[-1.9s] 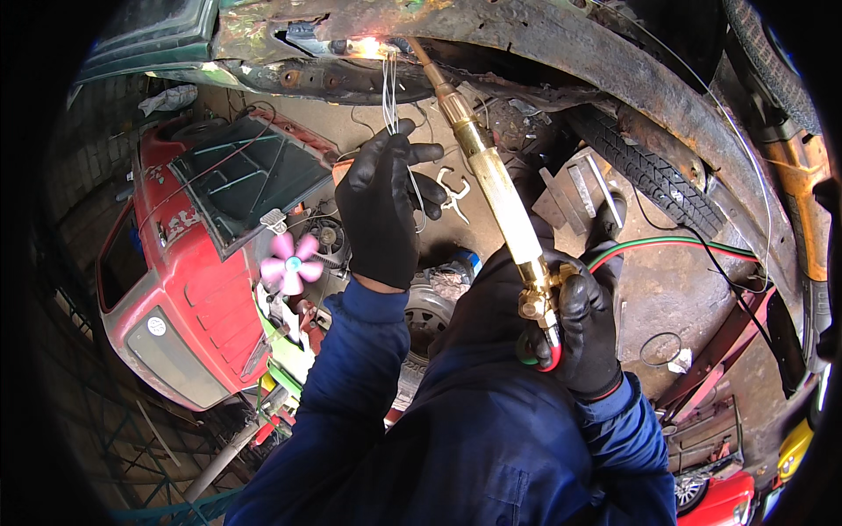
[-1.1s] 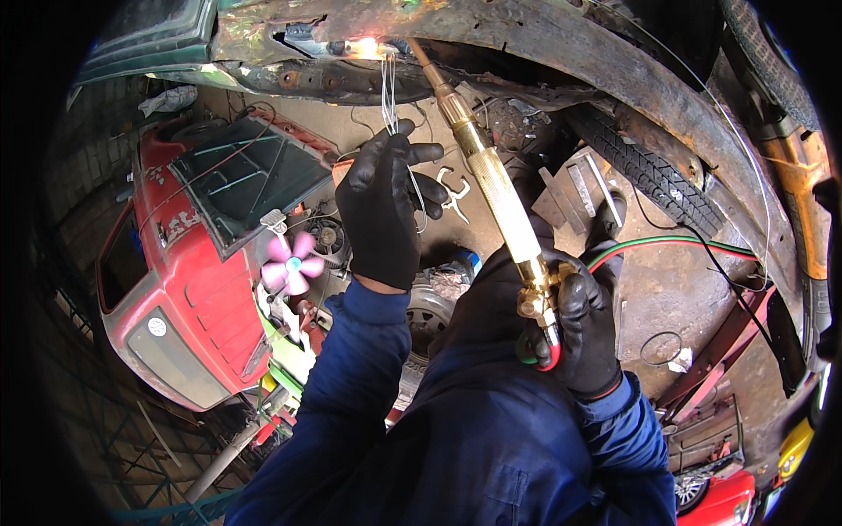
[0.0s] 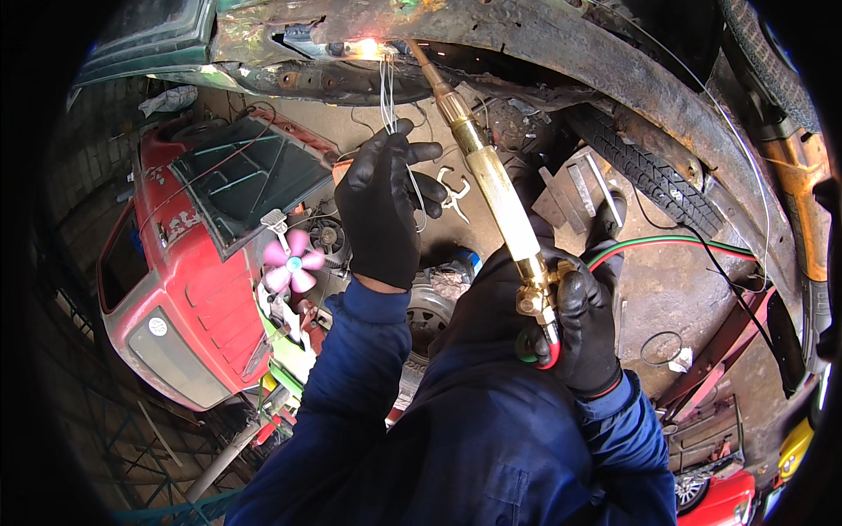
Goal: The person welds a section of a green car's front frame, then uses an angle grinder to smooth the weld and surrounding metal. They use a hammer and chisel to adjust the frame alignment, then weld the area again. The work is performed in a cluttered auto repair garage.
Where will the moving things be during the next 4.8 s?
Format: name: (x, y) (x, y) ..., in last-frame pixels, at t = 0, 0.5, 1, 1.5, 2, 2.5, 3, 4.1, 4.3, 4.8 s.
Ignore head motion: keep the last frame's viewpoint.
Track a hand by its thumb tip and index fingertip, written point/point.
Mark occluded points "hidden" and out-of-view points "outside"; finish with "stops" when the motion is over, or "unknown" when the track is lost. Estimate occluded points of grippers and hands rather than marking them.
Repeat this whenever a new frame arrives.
brass gas welding torch: (497, 195) (497, 195) (497, 196) (498, 195) (499, 195) (499, 194) (499, 195) (499, 195) (499, 196) (520, 208)
folded silver filler wire: (387, 105) (387, 106) (388, 106) (389, 105) (390, 105) (387, 104) (388, 105) (409, 116) (425, 126) (441, 154)
left hand: (392, 142)/(413, 129) (388, 138)/(410, 128) (386, 134)/(410, 125) (390, 136)/(412, 126) (391, 134)/(414, 127) (390, 133)/(411, 125) (395, 134)/(411, 125) (407, 148)/(428, 137) (429, 159)/(442, 150) (443, 188)/(453, 173)
right hand: (576, 277)/(534, 273) (578, 276)/(534, 271) (579, 278)/(533, 272) (577, 278)/(533, 263) (579, 278)/(534, 264) (578, 277)/(536, 261) (578, 278)/(536, 262) (578, 276)/(534, 262) (578, 276)/(536, 266) (601, 295)/(552, 275)

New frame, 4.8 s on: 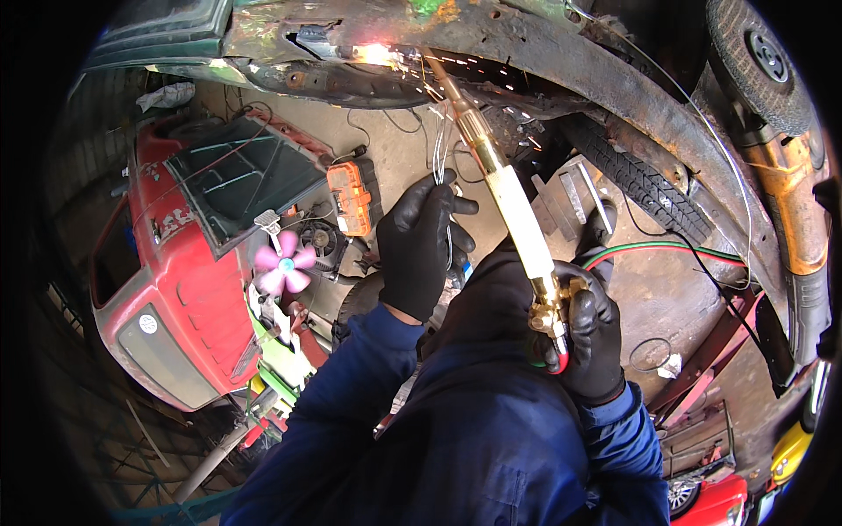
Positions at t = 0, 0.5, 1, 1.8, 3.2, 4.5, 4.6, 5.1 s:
brass gas welding torch: (514, 210) (579, 342) (775, 414) hidden (767, 465) (594, 372) (600, 366) (717, 439)
folded silver filler wire: (439, 158) (443, 238) hidden hidden (417, 201) (415, 239) (426, 244) (449, 228)
left hand: (441, 191)/(451, 176) (445, 263)/(449, 253) (447, 300)/(454, 300) (458, 263)/(464, 259) (412, 219)/(416, 217) (414, 265)/(411, 270) (420, 267)/(416, 272) (441, 255)/(441, 261)
right hand: (592, 294)/(545, 276) (652, 442)/(623, 375) (730, 520)/(697, 422) unknown

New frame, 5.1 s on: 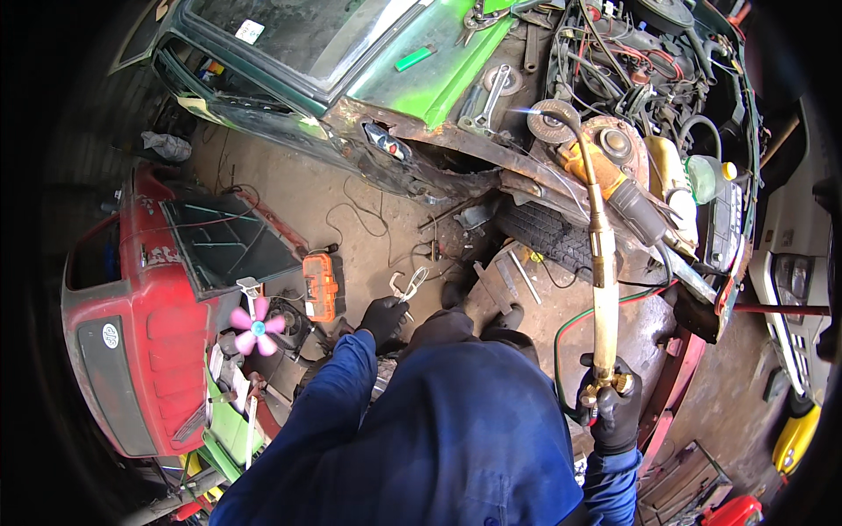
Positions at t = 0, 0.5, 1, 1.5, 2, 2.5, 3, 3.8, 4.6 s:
brass gas welding torch: (604, 283) (693, 274) (781, 313) (749, 224) (731, 209) (731, 217) stops
folded silver filler wire: (413, 285) (406, 292) (386, 272) (405, 281) (406, 282) (466, 131) (498, 85) (494, 93) (494, 93)
orange and black angle grinder: (608, 178) (608, 178) (608, 178) (608, 178) (608, 178) (608, 178) (608, 178) (621, 161) (229, 160)
round grinding disc: (554, 121) (554, 121) (554, 121) (554, 121) (554, 121) (554, 121) (554, 121) (564, 97) hidden
left hand: (406, 304)/(405, 311) (399, 309)/(402, 313) (379, 289)/(380, 291) (405, 300)/(407, 303) (410, 302)/(413, 302) (455, 170)/(449, 154) (503, 107)/(480, 89) (363, 307)/(363, 291) (234, 358)/(235, 336)
right hand: (605, 394)/(584, 362) (631, 401)/(654, 360) (744, 408)/(758, 384) (741, 265)/(739, 263) (718, 243)/(733, 246) (714, 253)/(742, 250) (690, 230)/(715, 204) (640, 218)/(654, 184) (182, 176)/(185, 75)

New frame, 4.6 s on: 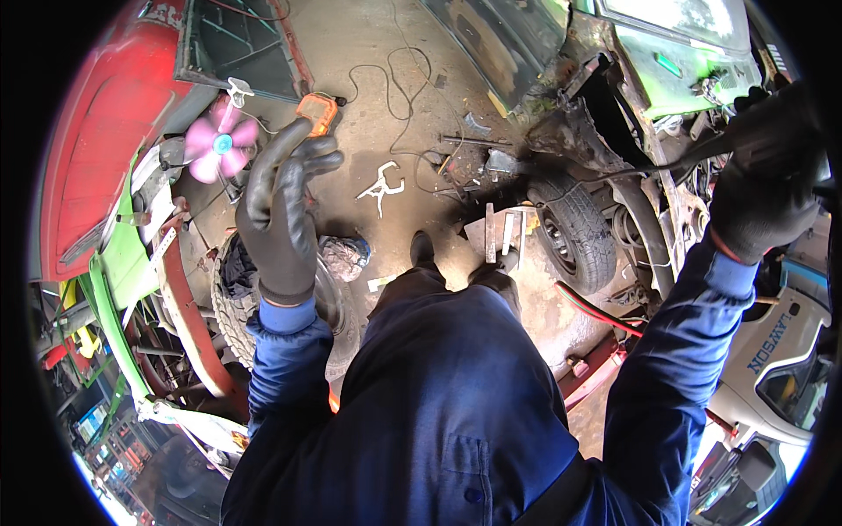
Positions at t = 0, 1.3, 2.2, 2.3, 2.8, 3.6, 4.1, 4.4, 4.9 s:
orange and black angle grinder: (776, 125) (435, 140) (474, 242) (488, 241) (554, 249) (601, 285) (577, 280) (570, 271) (568, 268)
round grinding disc: hidden (518, 81) (548, 214) (559, 212) (612, 219) (629, 224) (625, 233) (613, 213) (619, 222)
left hand: (292, 159)/(301, 124) (470, 133)/(442, 47) (489, 242)/(492, 174) (505, 241)/(506, 172) (569, 264)/(568, 188) (606, 274)/(614, 223) (605, 278)/(597, 219) (600, 259)/(589, 195) (599, 263)/(585, 203)

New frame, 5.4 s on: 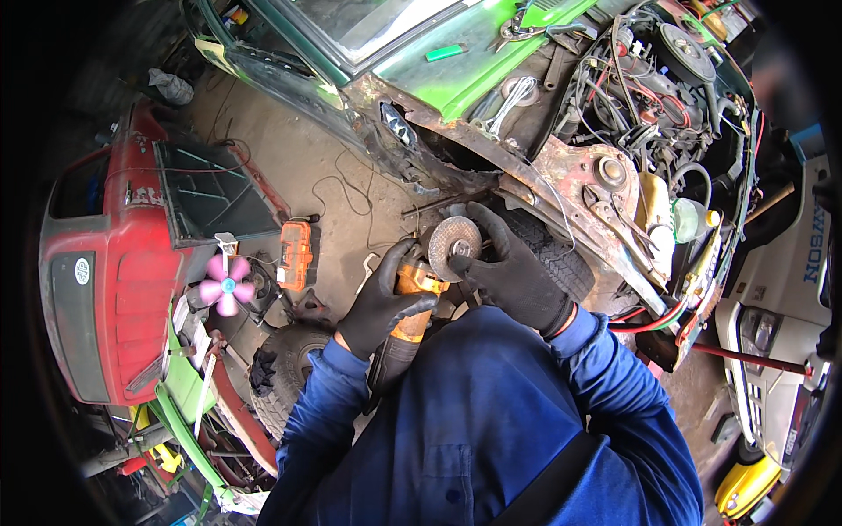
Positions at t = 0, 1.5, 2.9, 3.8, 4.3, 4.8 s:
orange and black angle grinder: (409, 316) (415, 281) (580, 177) (598, 195) (583, 194) (583, 194)
round grinding disc: (455, 249) (613, 210) hidden hidden hidden hidden
left hand: (433, 299)/(417, 245) (433, 269)/(422, 214) (404, 331)/(401, 322) (386, 337)/(381, 333) (373, 356)/(367, 349) (341, 348)/(344, 344)
right hand: (468, 267)/(470, 208) (631, 218)/(633, 212) (601, 234)/(614, 223) (621, 245)/(636, 233) (643, 193)/(646, 183) (419, 278)/(427, 267)

